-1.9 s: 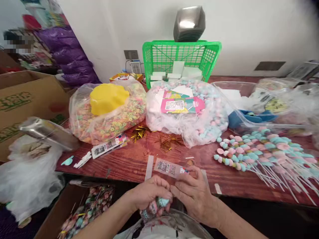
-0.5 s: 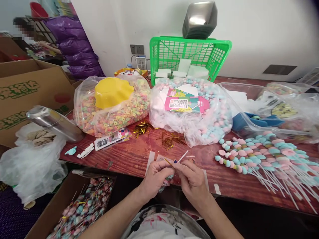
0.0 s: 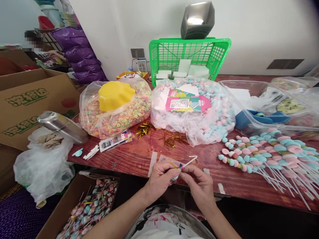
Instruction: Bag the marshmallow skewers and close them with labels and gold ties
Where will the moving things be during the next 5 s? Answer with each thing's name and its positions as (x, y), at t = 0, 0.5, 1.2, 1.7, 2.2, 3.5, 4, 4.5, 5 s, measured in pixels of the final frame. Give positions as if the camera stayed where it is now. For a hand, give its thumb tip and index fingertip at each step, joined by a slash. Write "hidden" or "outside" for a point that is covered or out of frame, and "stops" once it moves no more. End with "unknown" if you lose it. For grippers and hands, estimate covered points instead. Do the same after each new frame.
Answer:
bagged marshmallow skewer: (172, 179) (169, 205) (183, 149) (187, 161) hidden hidden hidden hidden hidden
marshmallow skewer: hidden hidden hidden hidden (235, 162) (232, 160) (226, 156) (218, 160) (210, 166)
clear printed candy sleeve: (169, 162) (169, 162) (169, 162) (169, 162) (169, 162) (182, 162) (181, 158) stops
gold twist tie: (174, 165) (183, 191) hidden hidden hidden hidden hidden hidden hidden
left hand: (181, 170)/(183, 175) (187, 206)/(185, 205) (189, 167)/(190, 172) (171, 149)/(171, 144) (107, 197)/(109, 193) (174, 164)/(180, 165) (174, 161)/(177, 163) (173, 159)/(176, 161) (174, 159)/(171, 160)
right hand: (182, 173)/(181, 174) (195, 199)/(186, 206) (195, 153)/(192, 157) (194, 164)/(191, 170) (182, 196)/(176, 199) (258, 160)/(252, 165) (238, 150)/(236, 158) unknown

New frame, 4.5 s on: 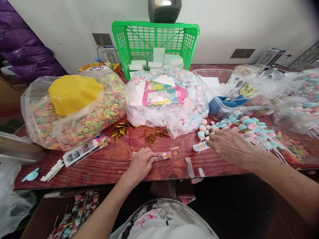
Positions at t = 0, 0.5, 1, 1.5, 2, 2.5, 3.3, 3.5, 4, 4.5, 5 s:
marshmallow skewer: (196, 150) (189, 157) (178, 162) (171, 159) (167, 170) (169, 175) (167, 177) (166, 175) (165, 171) (167, 176) (158, 164)
clear printed candy sleeve: (159, 157) (159, 157) (159, 158) (158, 159) (164, 170) (167, 175) (168, 177) (167, 175) (164, 171) (168, 176) (158, 164)
left hand: (155, 157)/(158, 158) (156, 157)/(153, 159) (157, 158)/(155, 160) (160, 164)/(159, 151) (177, 182)/(166, 173) (171, 183)/(166, 175) (181, 186)/(169, 180) (181, 187)/(168, 179) (166, 177)/(161, 173) (183, 187)/(173, 176) (161, 154)/(163, 157)

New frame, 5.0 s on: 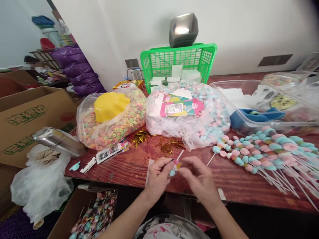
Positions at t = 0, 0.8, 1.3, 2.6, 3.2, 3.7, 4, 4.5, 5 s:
marshmallow skewer: (172, 172) (167, 175) hidden (136, 182) (139, 184) (158, 182) (164, 187) (165, 186) (167, 195)
clear printed candy sleeve: (172, 172) (167, 175) hidden (135, 185) (138, 189) (156, 186) (162, 191) (163, 189) (164, 197)
gold twist tie: hidden hidden hidden hidden hidden hidden (166, 171) (166, 167) (177, 176)
left hand: (176, 163)/(177, 166) (166, 170)/(171, 178) (168, 200)/(166, 207) (141, 167)/(144, 173) (145, 169)/(147, 174) (167, 165)/(169, 171) (171, 173)/(173, 177) (171, 173)/(172, 180) (179, 185)/(177, 190)
right hand: (182, 165)/(182, 162) (173, 168)/(172, 169) unknown

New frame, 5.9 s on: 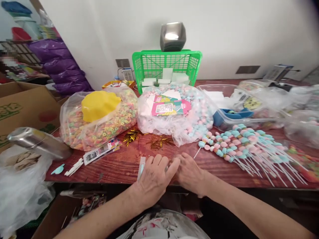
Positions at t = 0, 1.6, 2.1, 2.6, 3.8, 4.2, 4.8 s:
pile of marshmallow skewers: (242, 146) (242, 146) (242, 146) (242, 146) (240, 143) (237, 143) (224, 146)
left hand: (166, 176)/(175, 162) (146, 187)/(146, 192) (198, 154)/(197, 145) (212, 150)/(209, 138) (214, 148)/(208, 135) (224, 150)/(215, 134) (218, 151)/(211, 134)
right hand: (175, 170)/(172, 172) (194, 171)/(192, 175) (283, 130)/(283, 130) (310, 144)/(302, 150) (273, 140)/(271, 137) (255, 133)/(253, 131) (236, 133)/(234, 132)

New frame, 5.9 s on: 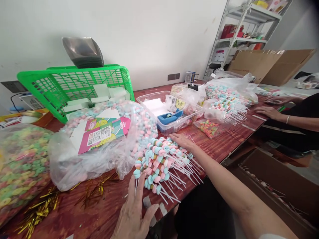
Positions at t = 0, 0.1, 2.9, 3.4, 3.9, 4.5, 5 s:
clear printed candy sleeve: hidden hidden hidden hidden hidden (92, 236) (100, 231)
left hand: (150, 201)/(142, 174) (151, 201)/(143, 175) outside outside outside outside (98, 235)/outside

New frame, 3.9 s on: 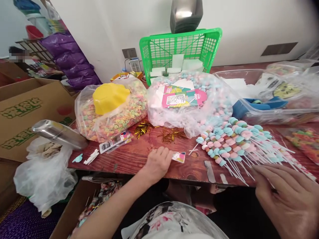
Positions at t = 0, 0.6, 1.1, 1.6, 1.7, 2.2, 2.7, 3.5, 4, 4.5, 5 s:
stack of printed candy sleeves: (172, 157) (167, 154) (171, 155) (172, 156) (172, 155) (172, 156) (172, 156) (174, 158) (175, 160) (161, 153) (161, 153)
clear printed candy sleeve: hidden (167, 154) (173, 154) (174, 155) (175, 155) (175, 155) (174, 155) (174, 155) (172, 152) (179, 156) (183, 188)
marshmallow skewer: hidden hidden (197, 144) (211, 145) (206, 153) (203, 155) (202, 158) (185, 154) (183, 150) (192, 152) (196, 166)
left hand: (165, 157)/(166, 156) (169, 159)/(173, 161) (173, 156)/(173, 158) (172, 155)/(174, 157) (172, 155)/(174, 157) (171, 155)/(175, 156) (172, 156)/(174, 156) (173, 156)/(175, 158) (179, 158)/(178, 153) (194, 168)/(185, 159) (212, 194)/(207, 159)

